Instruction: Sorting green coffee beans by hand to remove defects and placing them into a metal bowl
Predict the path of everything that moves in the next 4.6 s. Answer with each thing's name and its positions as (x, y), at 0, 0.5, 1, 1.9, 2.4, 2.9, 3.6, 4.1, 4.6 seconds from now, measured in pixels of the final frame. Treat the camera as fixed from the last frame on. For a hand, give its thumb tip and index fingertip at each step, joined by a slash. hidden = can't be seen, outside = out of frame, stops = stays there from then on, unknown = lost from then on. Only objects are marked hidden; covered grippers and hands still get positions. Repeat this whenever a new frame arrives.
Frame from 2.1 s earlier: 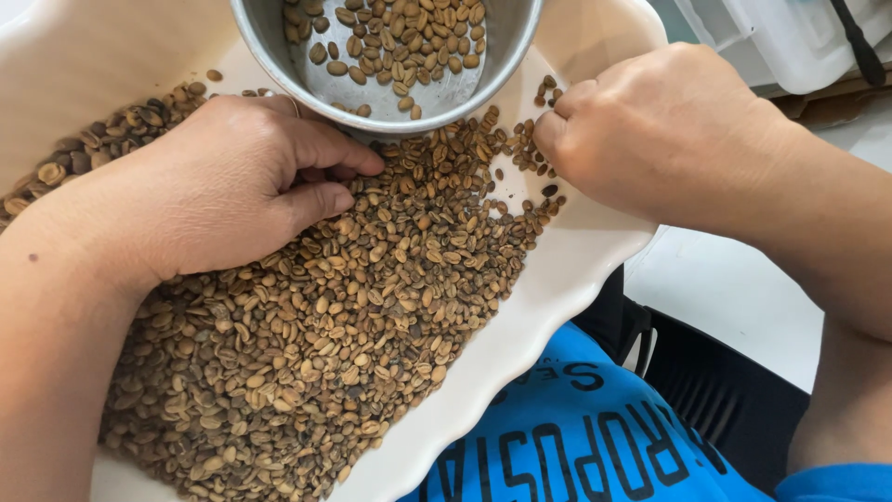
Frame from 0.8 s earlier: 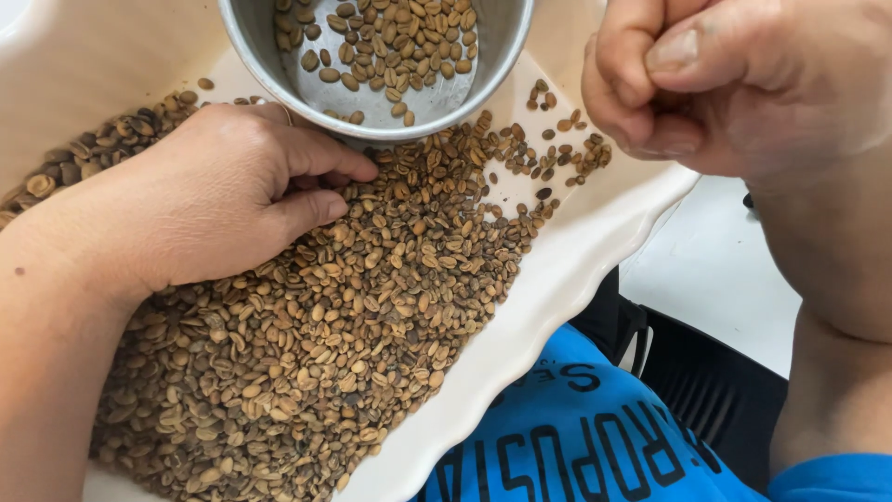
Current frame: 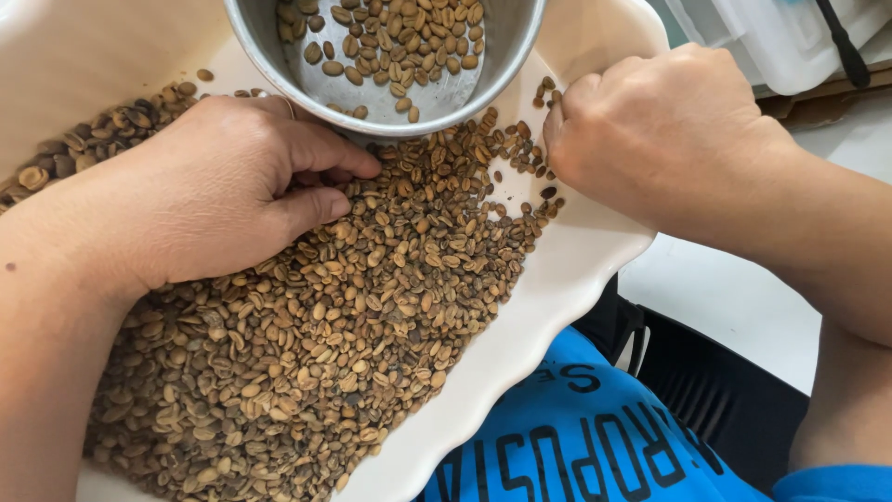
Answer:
left hand: (336, 209)/(373, 171) (336, 209)/(376, 172) (338, 207)/(377, 172) (300, 152)/(474, 150) (345, 150)/(427, 224) (271, 157)/(323, 236) (276, 120)/(345, 202) (289, 125)/(354, 210) (293, 134)/(354, 209)
right hand: (627, 112)/(618, 144) (603, 146)/(601, 158) (586, 125)/(590, 151) (422, 262)/(443, 282) (765, 117)/(811, 135) (619, 144)/(606, 151) (607, 149)/(600, 161) (609, 136)/(610, 161) (588, 151)/(587, 167)

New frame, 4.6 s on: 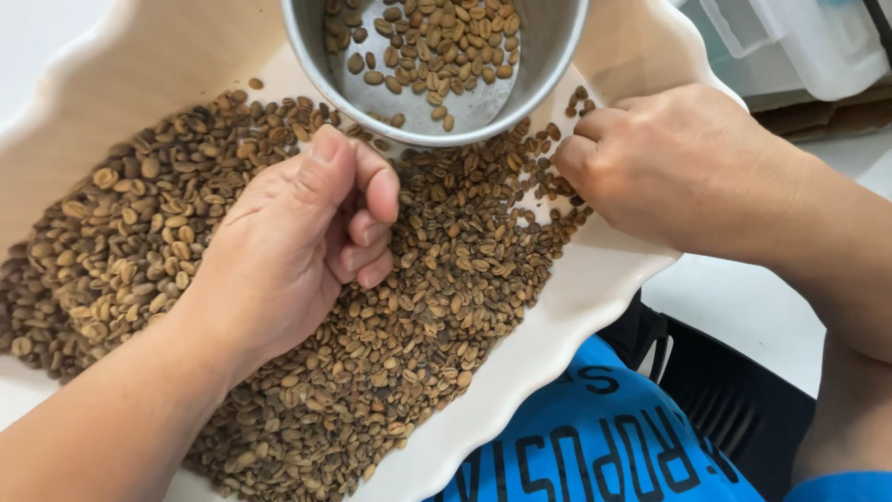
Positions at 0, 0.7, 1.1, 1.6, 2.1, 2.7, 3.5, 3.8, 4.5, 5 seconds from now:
left hand: (337, 139)/(389, 210) (342, 137)/(394, 207) (352, 133)/(407, 222) (375, 156)/(379, 228) (368, 152)/(381, 203) (383, 163)/(393, 203) (382, 160)/(400, 249) (407, 188)/(410, 251) (382, 163)/(388, 226) (384, 160)/(390, 220)
right hand: (614, 156)/(612, 172) (614, 154)/(617, 167) (514, 176)/(529, 209) (508, 205)/(459, 191) (582, 172)/(531, 179) (524, 162)/(506, 171) (389, 216)/(431, 224) (536, 186)/(547, 197) (574, 181)/(578, 191) (546, 192)/(568, 205)

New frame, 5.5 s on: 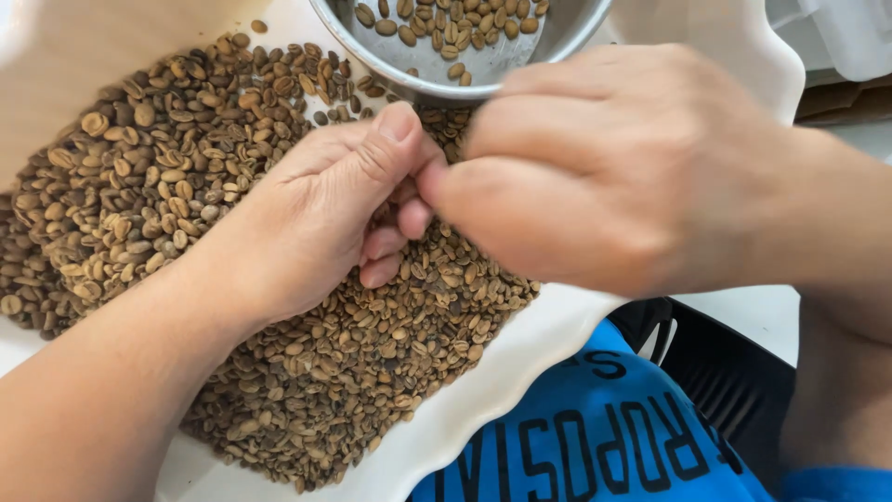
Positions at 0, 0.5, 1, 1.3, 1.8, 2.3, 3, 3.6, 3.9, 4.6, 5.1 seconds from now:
left hand: (412, 116)/(435, 197) (390, 95)/(406, 179) (383, 91)/(402, 175) (383, 100)/(403, 178) (386, 100)/(405, 180) (389, 111)/(386, 256) (396, 108)/(403, 178) (401, 115)/(408, 184) (403, 117)/(408, 188) (364, 86)/(370, 228) (379, 95)/(406, 179)
right hand: (455, 180)/(469, 191) (526, 275)/(459, 241) (624, 145)/(638, 163) (602, 158)/(618, 170) (576, 145)/(589, 166) (395, 206)/(456, 208) (629, 176)/(640, 186) (599, 133)/(616, 159) (589, 122)/(607, 146) (366, 174)/(432, 205) (583, 206)/(565, 213)

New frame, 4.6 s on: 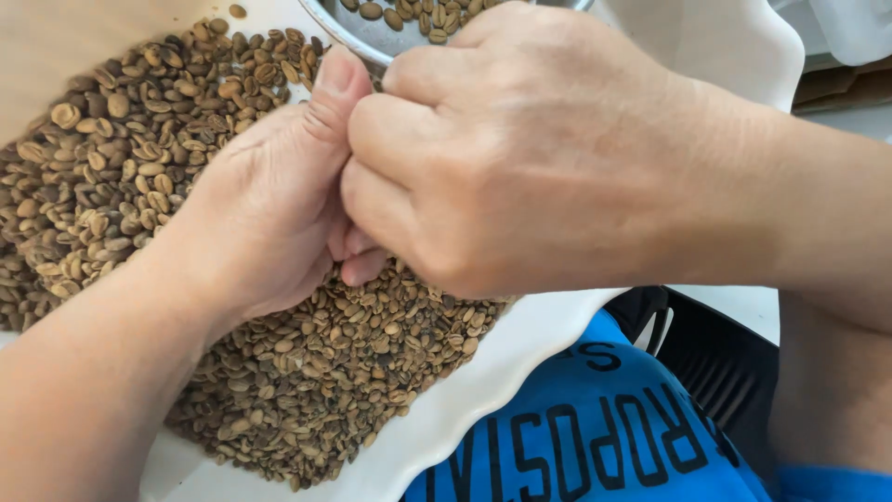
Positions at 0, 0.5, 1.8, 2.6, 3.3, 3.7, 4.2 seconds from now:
left hand: (344, 61)/(356, 215) (361, 71)/(393, 163) (377, 70)/(399, 158) (387, 80)/(411, 180) (392, 97)/(415, 213) (387, 82)/(424, 188) (387, 83)/(422, 182)
right hand: (350, 157)/(421, 189) (579, 191)/(561, 199) (510, 172)/(531, 192) (485, 159)/(485, 178) (403, 201)/(439, 188) (526, 183)/(529, 209) (504, 227)/(514, 219)

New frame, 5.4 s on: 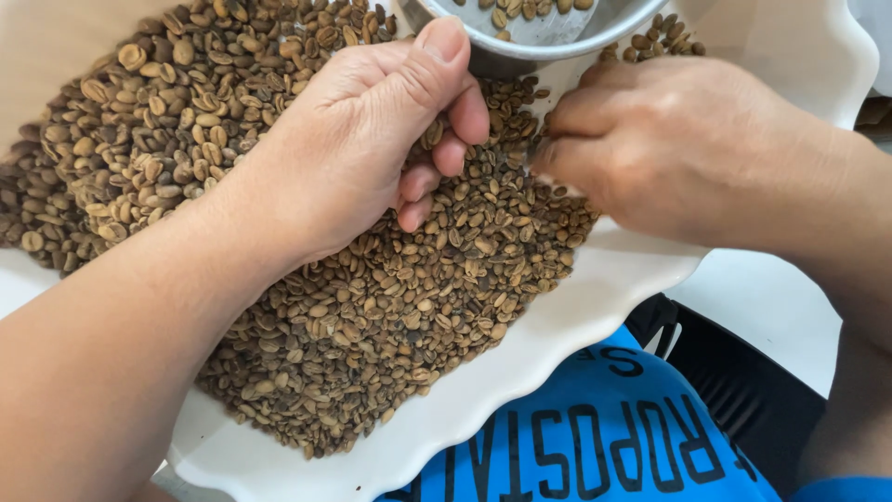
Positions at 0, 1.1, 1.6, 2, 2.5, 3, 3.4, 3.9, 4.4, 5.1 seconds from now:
handful of green coffee beans: (433, 134) (432, 156) (399, 97) hidden hidden hidden hidden hidden hidden hidden
left hand: (458, 29)/(474, 139) (459, 33)/(477, 166) outside/(462, 96) outside unknown
right hand: (561, 160)/(556, 174) (477, 140)/(559, 174) (554, 192)/(527, 186) (558, 201)/(542, 197) (543, 245)/(458, 236) (581, 214)/(583, 219) (603, 184)/(605, 187) outside outside outside

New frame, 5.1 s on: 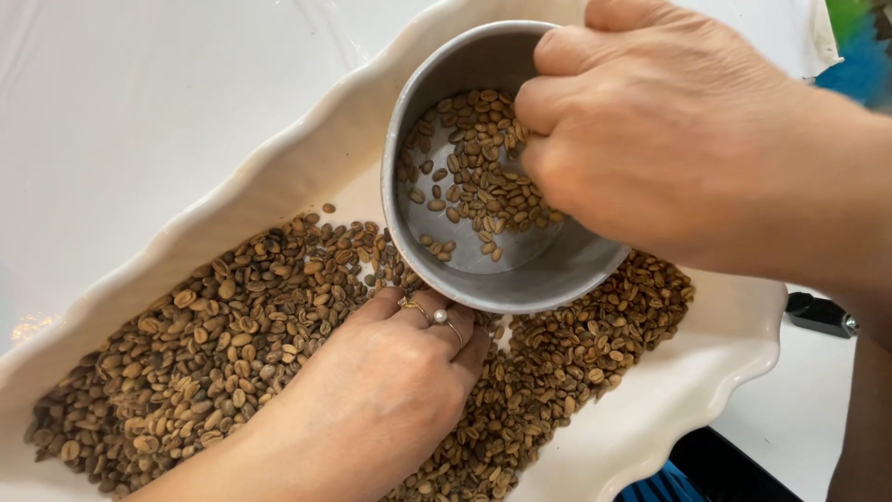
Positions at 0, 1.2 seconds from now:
left hand: (458, 373)/(469, 344) (347, 401)/(336, 456)
right hand: (563, 154)/(601, 180) (571, 402)/(522, 375)

